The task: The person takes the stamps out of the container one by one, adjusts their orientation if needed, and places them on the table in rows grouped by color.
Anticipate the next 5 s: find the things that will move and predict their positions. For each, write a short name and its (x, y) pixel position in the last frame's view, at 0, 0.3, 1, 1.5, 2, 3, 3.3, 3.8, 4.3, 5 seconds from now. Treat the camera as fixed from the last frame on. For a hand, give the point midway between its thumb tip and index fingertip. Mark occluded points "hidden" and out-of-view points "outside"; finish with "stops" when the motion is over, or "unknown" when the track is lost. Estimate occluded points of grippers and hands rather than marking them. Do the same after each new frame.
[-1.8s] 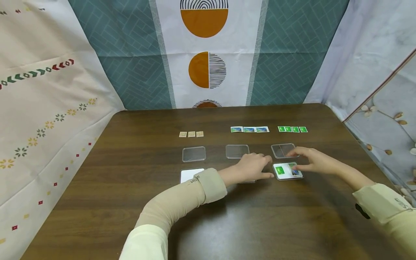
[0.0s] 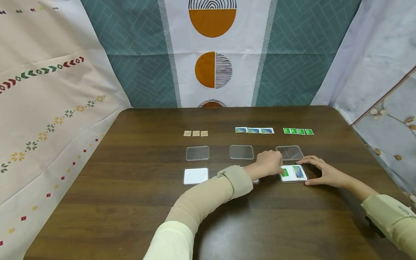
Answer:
green postage stamp: (285, 173) (285, 173) (285, 173) (285, 173) (286, 173) (286, 166) (284, 162) (283, 156) (284, 147) (288, 132)
left hand: (281, 171) (281, 171) (282, 173) (283, 173) (282, 172) (287, 165) (285, 162) (284, 153) (284, 144) (288, 129)

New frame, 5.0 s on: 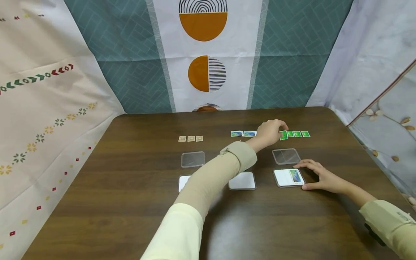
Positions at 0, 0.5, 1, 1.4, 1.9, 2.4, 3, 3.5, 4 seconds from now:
left hand: (283, 132) (286, 125) (275, 126) (273, 127) (274, 125) (272, 127) (271, 128) (282, 140) (291, 154)

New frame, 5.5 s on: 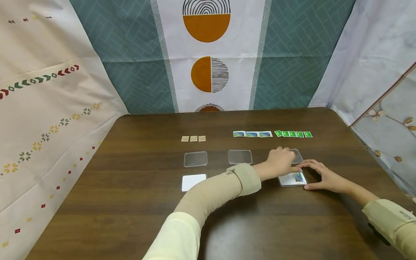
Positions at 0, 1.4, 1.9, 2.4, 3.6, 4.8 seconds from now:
blue landscape postage stamp: (298, 177) (297, 175) (297, 175) (296, 174) (293, 174) (273, 166)
left hand: (296, 169) (298, 173) (296, 172) (295, 171) (293, 170) (269, 164)

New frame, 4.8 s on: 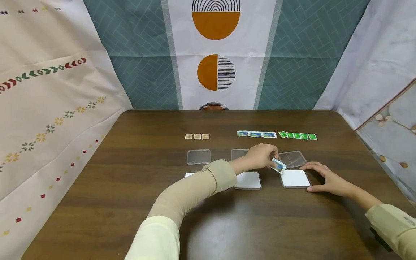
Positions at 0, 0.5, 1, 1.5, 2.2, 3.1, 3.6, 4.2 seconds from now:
blue landscape postage stamp: (278, 166) (255, 154) (235, 144) (226, 137) (226, 133) (228, 132) stops
left hand: (275, 164) (252, 152) (231, 142) (222, 135) (222, 131) stops

